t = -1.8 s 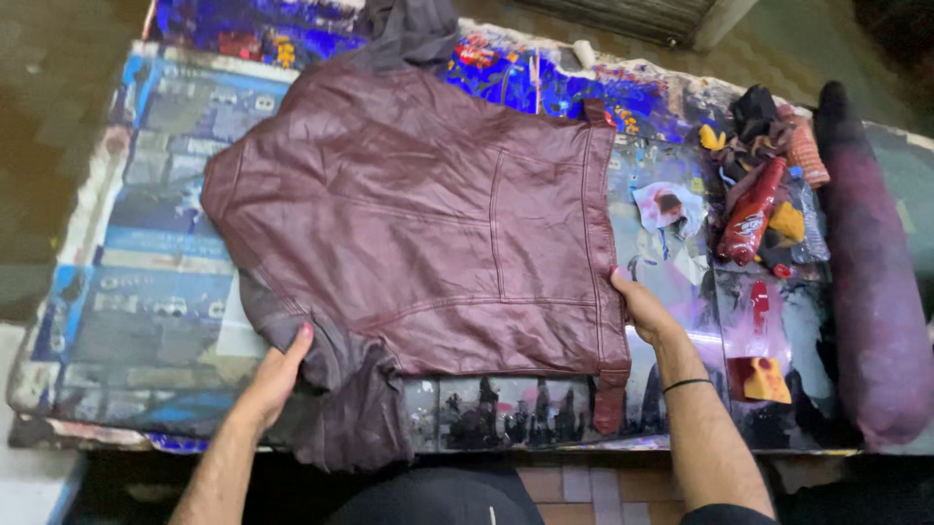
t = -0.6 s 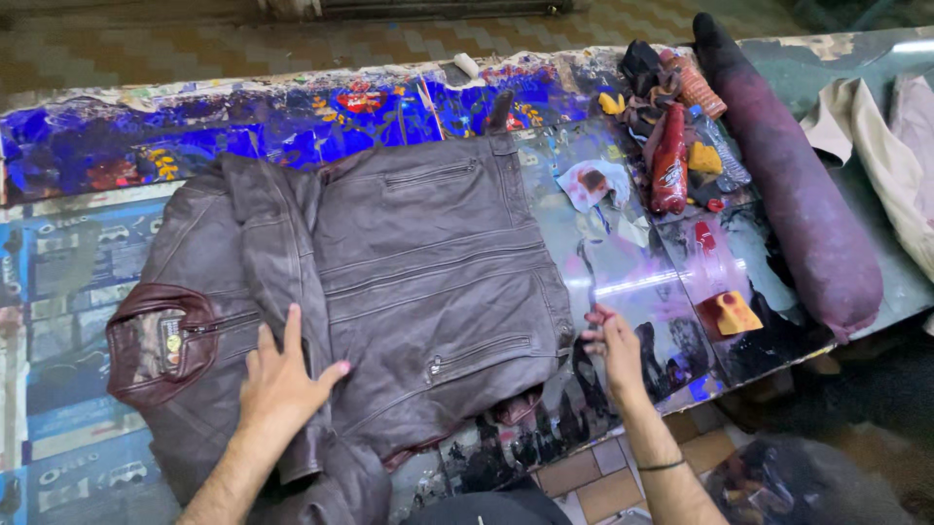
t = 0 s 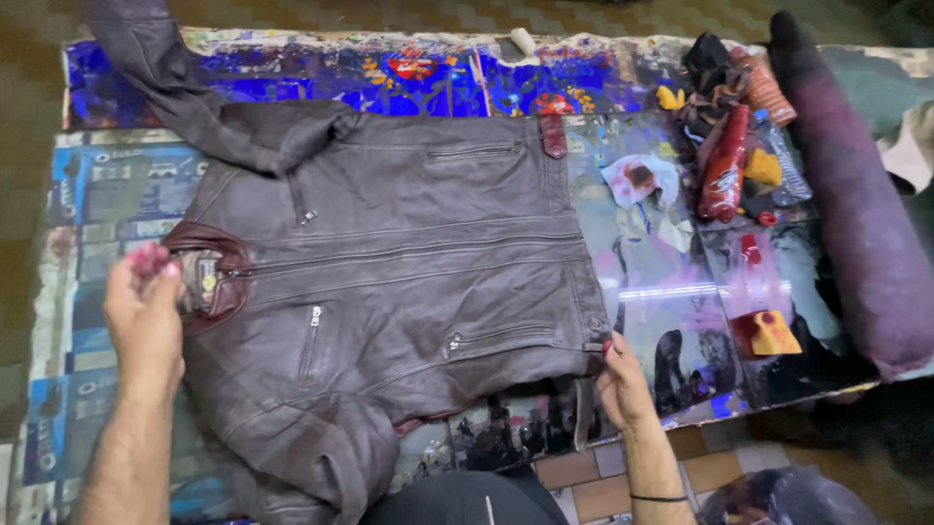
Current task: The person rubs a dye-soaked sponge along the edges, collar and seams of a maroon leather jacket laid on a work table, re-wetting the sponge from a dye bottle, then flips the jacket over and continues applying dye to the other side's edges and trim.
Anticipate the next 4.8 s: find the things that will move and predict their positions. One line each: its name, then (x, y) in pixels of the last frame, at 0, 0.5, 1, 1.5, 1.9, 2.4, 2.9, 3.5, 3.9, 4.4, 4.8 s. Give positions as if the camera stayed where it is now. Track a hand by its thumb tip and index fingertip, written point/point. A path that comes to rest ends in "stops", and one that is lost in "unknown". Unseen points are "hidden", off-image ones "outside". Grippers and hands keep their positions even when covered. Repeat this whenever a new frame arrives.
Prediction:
maroon leather jacket: (382, 255) (377, 264) (387, 251) (380, 279) (393, 335) (406, 393) (408, 381) (413, 372) (407, 363) stops
left hand: (168, 267)/(145, 245) (242, 438)/(200, 414) outside (260, 442)/(192, 409) (262, 491)/(185, 467) outside (380, 424)/(380, 410) (436, 320)/(428, 269) (441, 331)/(444, 278) (438, 333)/(444, 290) (444, 325)/(446, 288)
right hand: (611, 345)/(595, 329) (613, 351)/(603, 356) (626, 353)/(604, 354) (635, 383)/(628, 382) (660, 423)/(652, 422) (650, 480)/(655, 467) (603, 370)/(618, 350) (595, 266)/(617, 273) (610, 230)/(619, 224) (570, 313)/(587, 280) (557, 275)/(563, 250)

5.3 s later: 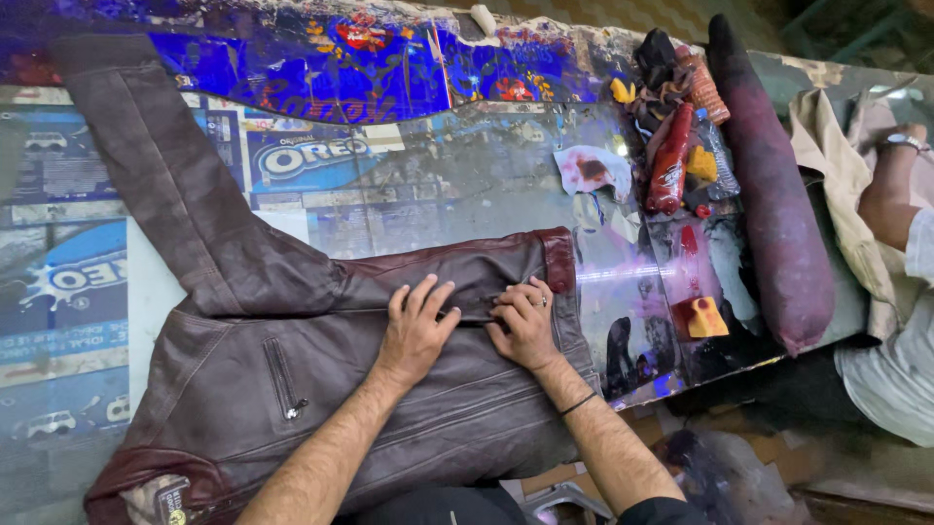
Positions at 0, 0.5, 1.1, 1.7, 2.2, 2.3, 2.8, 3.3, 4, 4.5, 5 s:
maroon leather jacket: (365, 382) (360, 385) (393, 364) (391, 384) (388, 373) (390, 374) (385, 371) (378, 372) (371, 368) (376, 371) (373, 358)
left hand: (447, 321)/(454, 309) (470, 312)/(476, 300) (516, 293)/(526, 309) (516, 311)/(527, 332) (482, 291)/(480, 323) (476, 294)/(467, 311) (463, 304)/(467, 279) (458, 292)/(457, 262) (405, 371)/(408, 340) (340, 287)/(324, 258) (328, 258)/(306, 222)
right hand: (486, 322)/(494, 312) (486, 318)/(486, 304) (487, 299)/(499, 276) (504, 409)/(523, 389) (439, 442)/(460, 381) (440, 440)/(462, 378) (479, 367)/(488, 333) (482, 343)/(486, 323) (440, 335)/(452, 285) (357, 361)/(362, 296) (338, 346)/(357, 271)

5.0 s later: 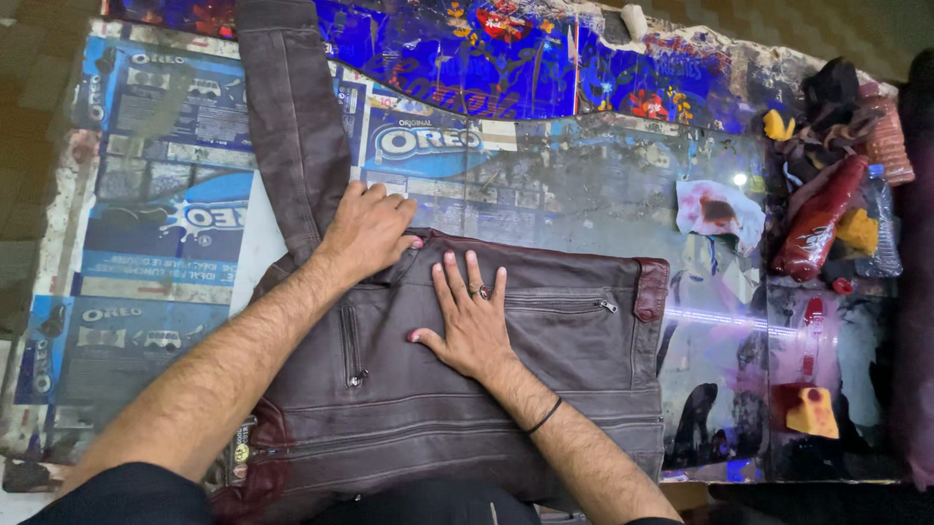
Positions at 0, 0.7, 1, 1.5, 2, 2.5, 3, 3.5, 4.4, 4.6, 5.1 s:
maroon leather jacket: (438, 357) (439, 358) (436, 353) (436, 369) (436, 369) (436, 369) (436, 369) (476, 365) (463, 370) (464, 370) (433, 373)
yellow sponge with red dye face: (807, 411) (807, 411) (807, 411) (807, 411) (807, 411) (807, 411) (807, 411) (810, 413) (810, 365) (732, 380) (759, 422)
left hand: (418, 247)/(406, 208) (296, 277)/(254, 259) (276, 284)/(233, 286) (432, 289)/(435, 247) (501, 302)/(505, 259) (561, 331)/(556, 292) (612, 325)/(608, 298) (629, 293)/(620, 288) (638, 279)/(647, 264) (642, 285)/(651, 267) (641, 482)/(646, 419)
right hand: (407, 336)/(442, 266) (394, 325)/(416, 256) (394, 323)/(419, 254) (404, 326)/(426, 258) (533, 328)/(574, 279) (537, 359)/(570, 309) (653, 443)/(667, 432) (797, 424)/(825, 410) (814, 375)/(822, 353) (761, 393)/(754, 363) (784, 441)/(774, 406)

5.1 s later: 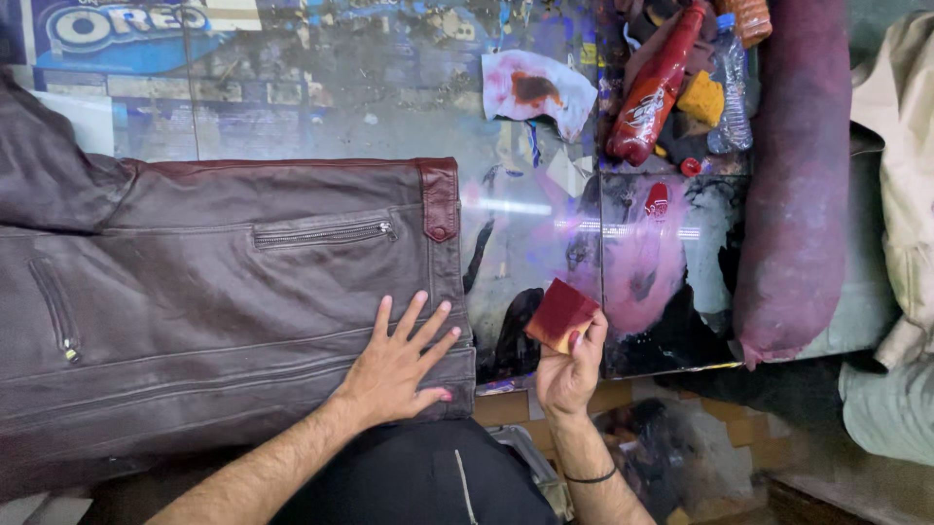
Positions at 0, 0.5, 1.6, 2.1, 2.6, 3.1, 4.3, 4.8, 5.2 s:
maroon leather jacket: (182, 306) (186, 333) (192, 324) (193, 313) (195, 295) (193, 293) stops
yellow sponge with red dye face: (562, 316) (484, 343) (474, 333) (475, 336) (491, 212) (461, 162) (438, 173) (461, 172) (481, 185)
left hand: (448, 393)/(455, 328) (441, 403)/(447, 367) (418, 229)/(423, 209) (452, 109)/(445, 66) (455, 98)/(443, 60) (459, 97)/(439, 64) stops
right hand: (581, 333)/(584, 299) (514, 353)/(498, 315) (498, 339)/(484, 311) (498, 345)/(492, 308) (491, 220)/(504, 194) (443, 167)/(448, 155) (440, 174)/(446, 168) (447, 175)/(451, 168) (479, 182)/(487, 174)

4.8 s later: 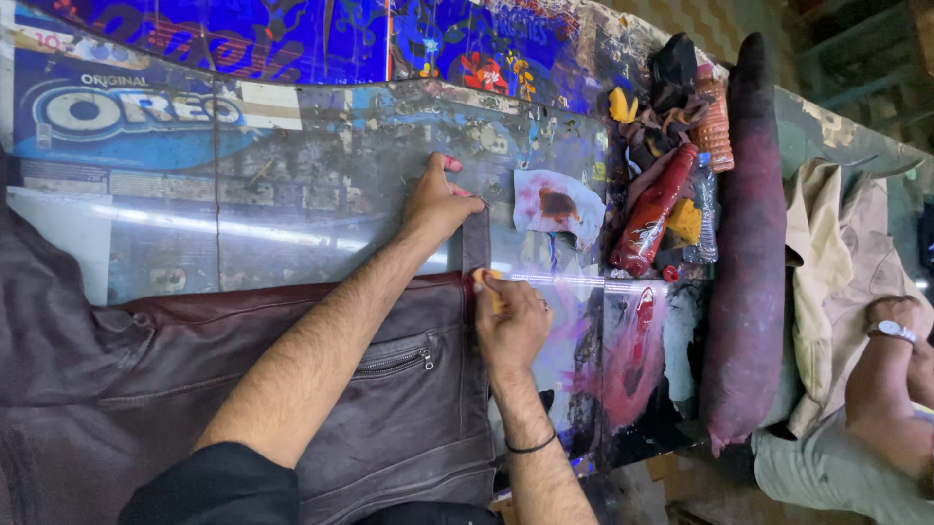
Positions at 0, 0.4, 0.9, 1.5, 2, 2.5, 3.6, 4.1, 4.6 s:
maroon leather jacket: (190, 423) (192, 426) (198, 443) (196, 447) (196, 448) (199, 446) (200, 444) (203, 434) (200, 436)
yellow sponge with red dye face: (490, 286) (507, 298) (512, 279) (502, 279) (519, 277) (489, 284) (526, 278) (473, 265) (472, 265)
right hand: (476, 287)/(481, 281) (507, 296)/(513, 287) (494, 299)/(503, 276) (486, 298)/(480, 276) (497, 295)/(494, 276) (489, 300)/(487, 280) (515, 287)/(521, 271) (490, 271)/(479, 263) (482, 269)/(466, 263)

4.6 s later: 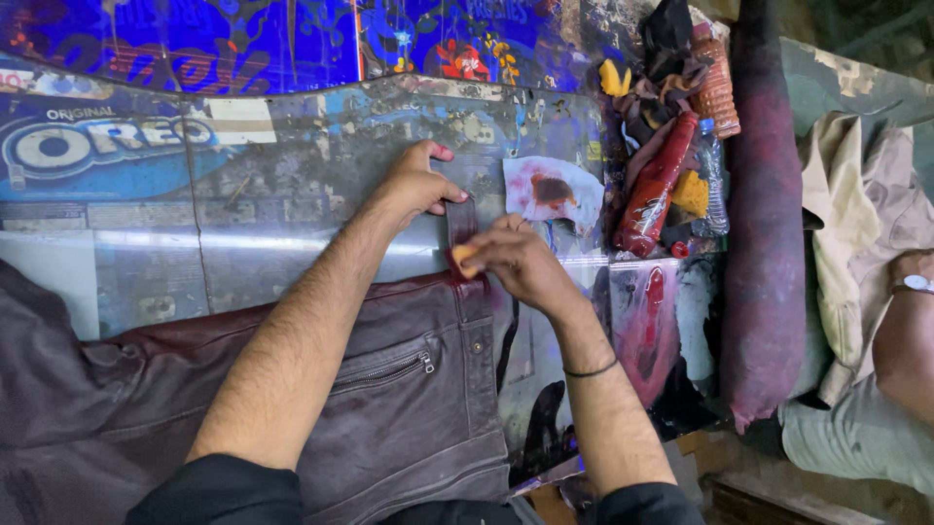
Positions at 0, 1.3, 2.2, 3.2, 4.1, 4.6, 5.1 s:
maroon leather jacket: (212, 452) (212, 447) (222, 439) (198, 473) (195, 477) (227, 428) (221, 426)
yellow sponge with red dye face: (467, 260) (469, 209) (506, 198) (567, 267) (592, 316) (571, 289) (513, 210)
left hand: (464, 196)/(452, 158) (464, 191)/(460, 162) (455, 185)/(455, 164) (453, 347)/(490, 301) (461, 354)/(518, 333) (495, 241)/(487, 211) (503, 230)/(489, 187)
right hand: (478, 263)/(461, 258) (477, 222)/(472, 205) (506, 210)/(511, 188) (565, 280)/(579, 261) (596, 328)/(611, 307) (578, 298)/(589, 272) (529, 230)/(516, 211)

